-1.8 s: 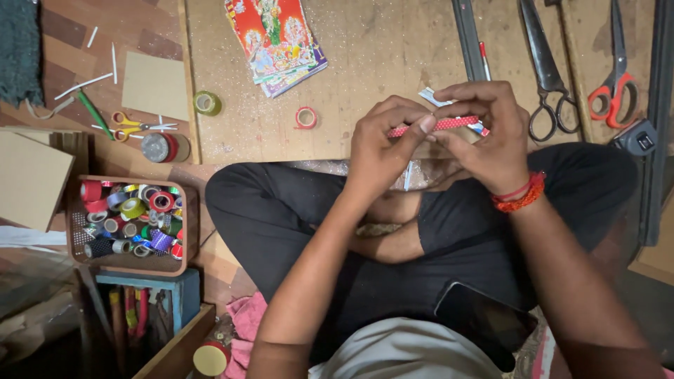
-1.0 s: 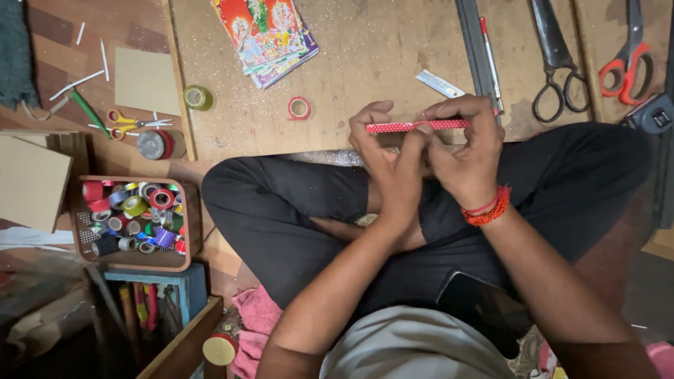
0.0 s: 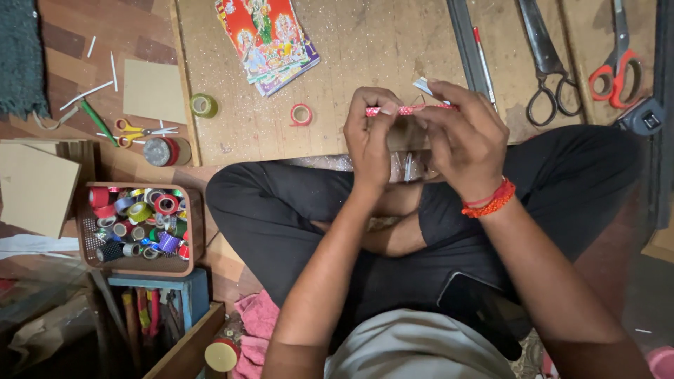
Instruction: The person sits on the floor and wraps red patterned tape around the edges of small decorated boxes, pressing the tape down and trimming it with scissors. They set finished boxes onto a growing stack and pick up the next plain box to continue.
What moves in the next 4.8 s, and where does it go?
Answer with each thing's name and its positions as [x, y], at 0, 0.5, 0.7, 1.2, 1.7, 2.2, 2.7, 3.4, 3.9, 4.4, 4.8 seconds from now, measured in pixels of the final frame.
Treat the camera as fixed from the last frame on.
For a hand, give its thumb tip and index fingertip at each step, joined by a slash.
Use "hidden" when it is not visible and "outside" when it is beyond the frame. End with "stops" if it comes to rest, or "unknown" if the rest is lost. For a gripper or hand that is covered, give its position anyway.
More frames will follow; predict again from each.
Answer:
red-edged framed deity picture: [411, 116] [417, 111] [419, 109] [429, 93] outside outside outside outside outside hidden hidden
cardboard backing piece: [154, 91] [154, 91] [154, 91] [154, 91] [154, 91] [154, 91] [154, 91] [154, 91] [166, 94] [154, 92] [358, 118]
left hand: [390, 105]/[389, 107] [371, 95]/[400, 99] [371, 92]/[399, 94] [374, 83]/[406, 74] [331, 124]/[326, 101] [260, 121]/[249, 106] [171, 126]/[151, 119] [173, 106]/[158, 113] [140, 90]/[122, 74] [173, 80]/[180, 50] [392, 78]/[405, 73]
right hand: [433, 121]/[421, 108] [454, 106]/[461, 97] [452, 101]/[463, 96] [458, 92]/[470, 78] outside outside [501, 57]/[501, 47] [497, 81]/[505, 67] [485, 85]/[495, 65] [472, 101]/[471, 81] [462, 105]/[463, 85]

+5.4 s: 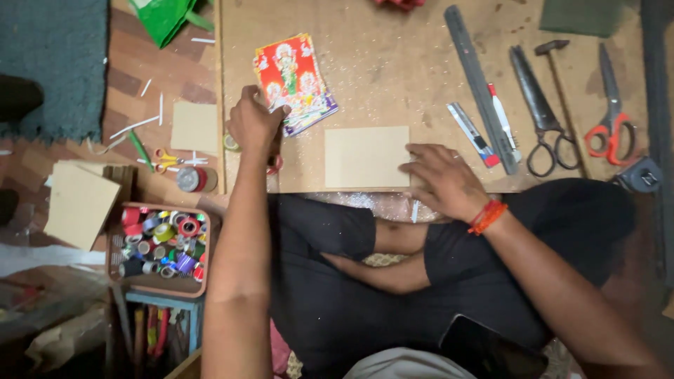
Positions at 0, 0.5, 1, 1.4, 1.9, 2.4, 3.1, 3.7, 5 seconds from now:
red three-deity picture card: [292, 79] [261, 49] [316, 67] [320, 82] [374, 162] stops
clear glass pane: hidden hidden hidden hidden [591, 8] [497, 74] [378, 156] [375, 157] [371, 160]
left hand: [286, 112]/[256, 92] [248, 81]/[245, 79] [284, 82]/[280, 79] [291, 94]/[286, 89] [345, 152]/[335, 132] [349, 195]/[343, 165] [350, 197]/[335, 163] [340, 193]/[337, 179] [331, 142]/[330, 132]
right hand: [411, 195]/[404, 167] [422, 181]/[417, 156] [377, 127]/[393, 124] [414, 86]/[413, 75] [581, 43]/[580, 22] [588, 51]/[592, 37] [421, 165]/[431, 144] [418, 191]/[415, 178] [412, 195]/[407, 183]

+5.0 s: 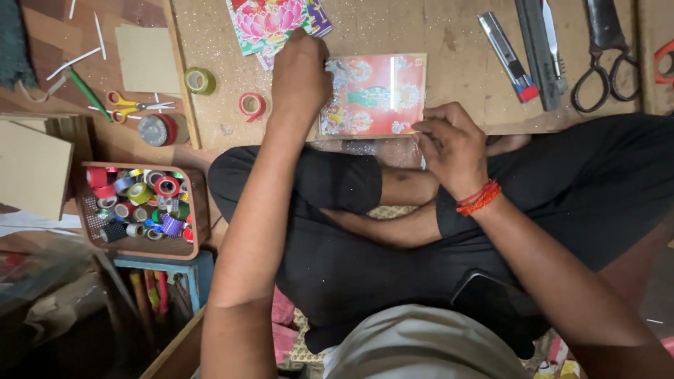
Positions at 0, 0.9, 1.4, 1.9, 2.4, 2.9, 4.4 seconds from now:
red dotted tape roll: [251, 104] [256, 103] [390, 157] [433, 160] [431, 152] [424, 152] hidden
left hand: [324, 73]/[322, 59] [271, 109]/[253, 100] [388, 171]/[380, 150] [313, 132]/[306, 135] [320, 129]/[312, 132] [319, 128]/[312, 130] [403, 169]/[405, 131]
right hand: [422, 138]/[417, 123] [426, 143]/[426, 129] [404, 168]/[403, 159] [438, 173]/[432, 157] [449, 168]/[430, 148] [442, 172]/[421, 150] [431, 130]/[414, 119]

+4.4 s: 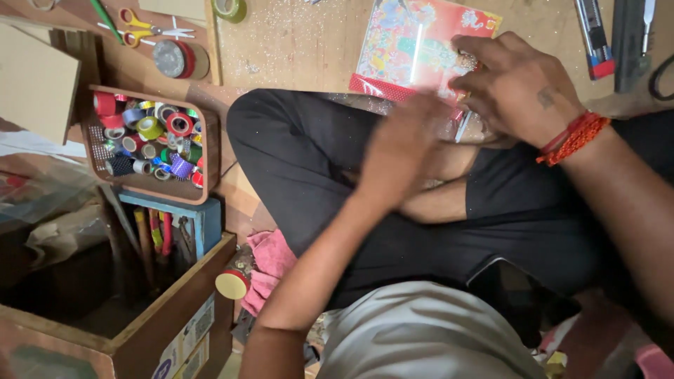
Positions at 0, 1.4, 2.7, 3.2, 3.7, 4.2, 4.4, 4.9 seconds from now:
red dotted tape roll: hidden hidden hidden hidden [475, 110] [507, 106] [604, 55] [558, 123]
red three-deity picture card: [424, 51] [424, 67] [428, 66] [444, 59] [433, 60] [450, 68] [498, 84] [600, 188]
left hand: [432, 140]/[444, 98] [378, 101]/[360, 86] [366, 116]/[378, 78] [372, 127]/[385, 80] [378, 106]/[385, 67] [369, 129]/[389, 90] [417, 118]/[416, 81] [550, 130]/[539, 96]
right hand: [473, 101]/[457, 85] [468, 103]/[460, 88] [465, 113]/[451, 79] [390, 106]/[391, 59] [427, 132]/[424, 117] [452, 103]/[458, 91] [506, 105]/[525, 107] [582, 191]/[609, 183]

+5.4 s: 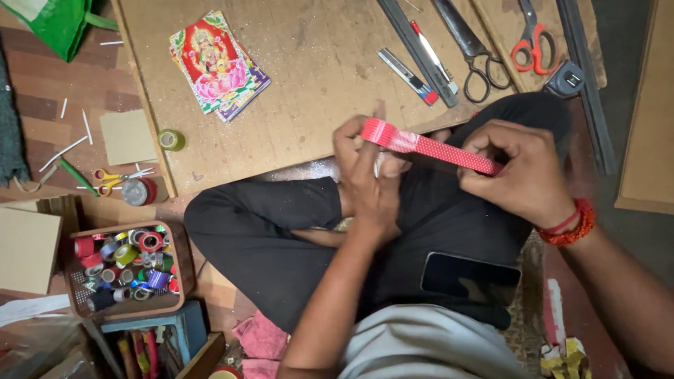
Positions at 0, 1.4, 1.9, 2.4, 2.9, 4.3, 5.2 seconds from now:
red dotted tape roll: [378, 133] [360, 136] [334, 143] [336, 145] [307, 129] [306, 121] [291, 157]
red three-deity picture card: [448, 155] [447, 162] [408, 162] [406, 166] [416, 158] [431, 161] [349, 218]
left hand: [395, 154]/[385, 117] [411, 159]/[348, 118] [377, 161]/[331, 125] [372, 166]/[336, 129] [381, 157]/[298, 103] [368, 125]/[303, 87] [334, 167]/[282, 128]
right hand: [465, 170]/[472, 158] [501, 168]/[507, 158] [478, 170]/[488, 135] [477, 180]/[526, 150] [452, 179]/[473, 121] [448, 169]/[456, 160] [399, 211]/[381, 179]

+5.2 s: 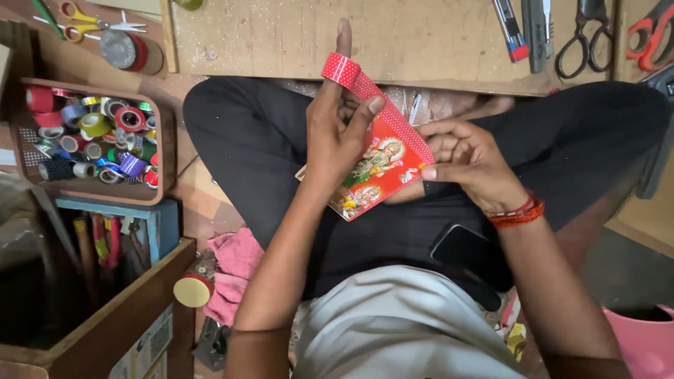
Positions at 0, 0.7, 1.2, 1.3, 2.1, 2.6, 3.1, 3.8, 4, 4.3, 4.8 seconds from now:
red dotted tape roll: [340, 69] [284, 28] outside outside [299, 12] [286, 24] [311, 76] [321, 92] [323, 92] stops
red three-deity picture card: [374, 163] [384, 102] [399, 28] [400, 30] [396, 30] [386, 34] [398, 47] [411, 65] [413, 66] [413, 60] [417, 54]
utility knife with red end: [511, 25] [511, 25] [511, 25] [511, 25] [511, 25] [501, 11] [507, 43] [446, 102] [445, 104] [445, 100] [439, 101]
left hand: [379, 100]/[338, 27] [355, 44]/outside [378, 1]/outside [373, 8]/outside [369, 2]/outside [352, 6]/outside [371, 50]/[276, 36] [382, 71]/[299, 46] [382, 72]/[301, 46] [383, 70]/[301, 42] [385, 65]/[303, 39]
right hand: [426, 172]/[419, 131] [414, 104]/[424, 57] [424, 32]/[446, 9] [432, 42]/outside [433, 51]/[402, 13] [505, 43]/[514, 3] [506, 52]/[524, 16] [444, 126]/[456, 91] [442, 129]/[454, 96] [440, 125]/[452, 91] [439, 127]/[447, 92]

